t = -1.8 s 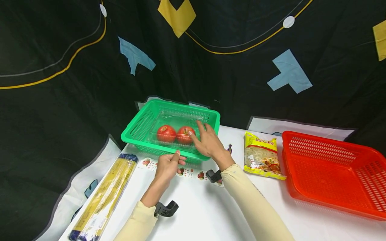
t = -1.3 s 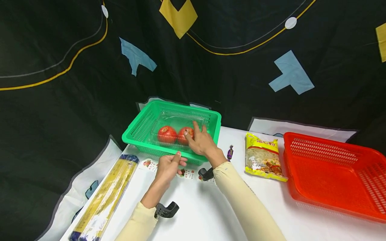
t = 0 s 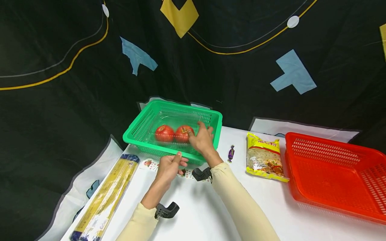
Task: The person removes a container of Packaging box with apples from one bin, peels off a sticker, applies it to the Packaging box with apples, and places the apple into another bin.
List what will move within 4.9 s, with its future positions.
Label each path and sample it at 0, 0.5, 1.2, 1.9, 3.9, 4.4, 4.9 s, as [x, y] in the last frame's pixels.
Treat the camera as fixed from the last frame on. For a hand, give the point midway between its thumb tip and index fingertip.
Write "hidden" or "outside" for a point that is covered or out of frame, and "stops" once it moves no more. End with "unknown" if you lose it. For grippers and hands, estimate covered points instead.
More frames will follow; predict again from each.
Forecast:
clear plastic box with two apples: [176, 130] [174, 131] [176, 131] [178, 128] [193, 143] [202, 160] [211, 179]
right hand: [189, 126] [186, 127] [189, 128] [194, 126] [226, 147] [235, 164] [245, 183]

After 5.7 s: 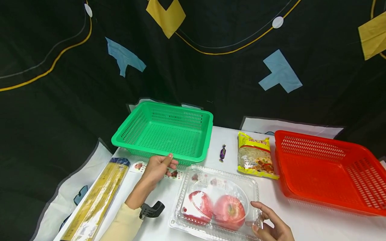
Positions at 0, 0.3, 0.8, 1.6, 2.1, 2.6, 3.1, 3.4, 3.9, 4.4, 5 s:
white strip of fruit stickers: [179, 175] [179, 175] [179, 175] [179, 175] [179, 175] [179, 175] [179, 175] [186, 176] [191, 179] [194, 180] [195, 178]
white fruit label sticker: [141, 167] [141, 167] [141, 167] [141, 167] [141, 167] [141, 167] [141, 167] [147, 169] [157, 172] [161, 172] [165, 167]
left hand: [171, 159] [171, 158] [171, 158] [170, 159] [164, 159] [149, 166] [162, 171] [153, 164] [152, 166] [154, 163] [158, 159]
right hand: [245, 212] [244, 215] [241, 217] [240, 217] [240, 216] [243, 212] [246, 210] [247, 210] [248, 210] [252, 205] [252, 196]

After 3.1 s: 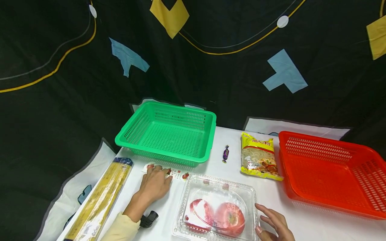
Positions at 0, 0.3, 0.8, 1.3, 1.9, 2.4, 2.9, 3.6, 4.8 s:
white strip of fruit stickers: [188, 177] [189, 177] [194, 180] [197, 182] [198, 180] [204, 180] [208, 177] [206, 181] [208, 176]
white fruit label sticker: [150, 167] [154, 170] [160, 173] [164, 173] [168, 168] [174, 166] [182, 166] [184, 176] [189, 181]
left hand: [165, 171] [155, 164] [155, 166] [157, 163] [161, 159] [167, 156] [176, 157] [181, 163] [178, 162]
right hand: [249, 212] [250, 212] [252, 211] [255, 207] [255, 198] [242, 189] [219, 182] [191, 173] [190, 174]

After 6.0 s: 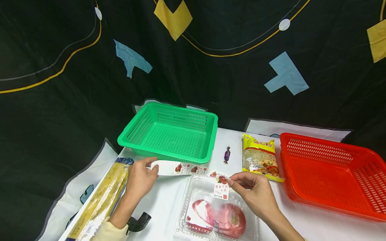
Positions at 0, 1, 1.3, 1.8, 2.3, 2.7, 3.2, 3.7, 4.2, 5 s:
white fruit label sticker: [222, 187] [232, 202] [232, 204] [231, 205] [231, 205] [232, 204] [232, 203] [231, 204] [231, 205] [231, 199]
left hand: [153, 161] [149, 163] [149, 163] [152, 163] [167, 173] [188, 188] [190, 194] [190, 194] [190, 195] [188, 190]
right hand: [224, 182] [234, 197] [232, 199] [230, 202] [227, 204] [222, 204] [222, 212] [227, 214] [233, 207] [282, 198]

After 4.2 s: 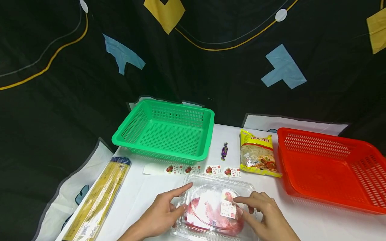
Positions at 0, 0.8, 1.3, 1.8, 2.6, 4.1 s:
clear plastic box with two apples: [215, 208] [216, 204] [219, 203] [224, 199] [238, 196] [258, 186]
white fruit label sticker: [229, 204] [228, 197] [231, 195] [236, 191] [250, 186] [269, 175]
left hand: [187, 194] [184, 189] [186, 186] [190, 182] [202, 176] [220, 165]
right hand: [230, 205] [280, 194] [296, 195] [304, 198] [303, 197] [301, 194]

